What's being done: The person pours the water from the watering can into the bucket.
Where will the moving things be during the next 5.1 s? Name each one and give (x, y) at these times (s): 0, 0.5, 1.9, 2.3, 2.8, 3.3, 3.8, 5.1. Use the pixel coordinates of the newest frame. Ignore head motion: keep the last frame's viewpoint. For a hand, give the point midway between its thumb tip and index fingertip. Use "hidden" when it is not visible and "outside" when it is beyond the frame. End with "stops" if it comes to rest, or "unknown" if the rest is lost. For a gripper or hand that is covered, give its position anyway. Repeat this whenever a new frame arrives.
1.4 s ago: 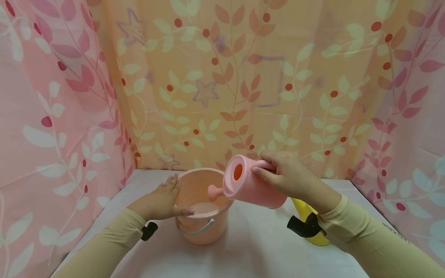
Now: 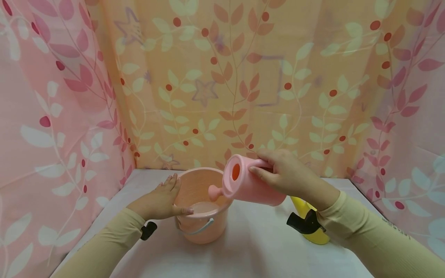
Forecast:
pink watering can: (252, 181) (252, 181) (251, 177) (253, 175) (253, 173) (253, 172) (252, 171) (248, 172)
right hand: (255, 173) (254, 172) (249, 168) (252, 167) (254, 164) (254, 163) (253, 164) (254, 168)

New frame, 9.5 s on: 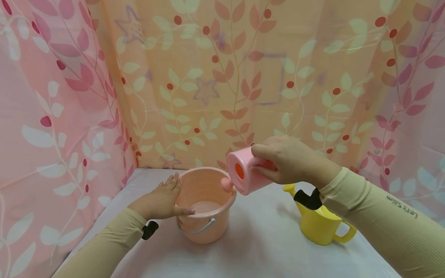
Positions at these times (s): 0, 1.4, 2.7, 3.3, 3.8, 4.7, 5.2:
pink watering can: (250, 169) (284, 171) (287, 193) (281, 201) (273, 206) (262, 206) (263, 207)
right hand: (259, 167) (294, 166) (305, 185) (301, 195) (291, 200) (277, 202) (278, 208)

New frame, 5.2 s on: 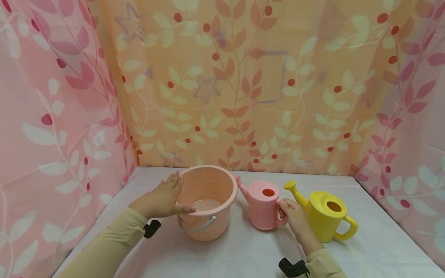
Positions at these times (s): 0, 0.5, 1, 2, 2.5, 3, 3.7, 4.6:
right hand: (279, 206) (280, 211) (281, 214) (291, 203) (308, 202) (335, 206) (355, 215) (343, 225)

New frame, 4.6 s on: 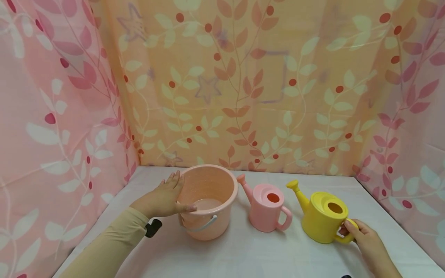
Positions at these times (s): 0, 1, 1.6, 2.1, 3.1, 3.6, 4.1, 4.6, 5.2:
yellow watering can: (324, 218) (322, 217) (325, 218) (325, 216) (322, 197) (312, 188) (295, 180) (283, 174) (269, 172)
right hand: (344, 226) (344, 226) (345, 222) (346, 219) (347, 199) (337, 189) (320, 178) (304, 166) (288, 162)

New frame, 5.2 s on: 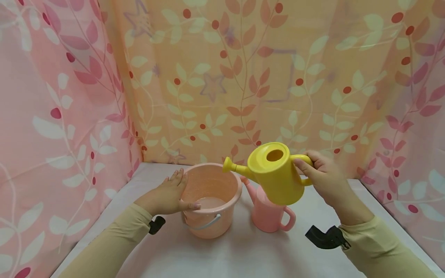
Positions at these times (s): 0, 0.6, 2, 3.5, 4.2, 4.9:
yellow watering can: (276, 174) (268, 174) (262, 176) stops
right hand: (294, 163) (279, 161) (270, 163) stops

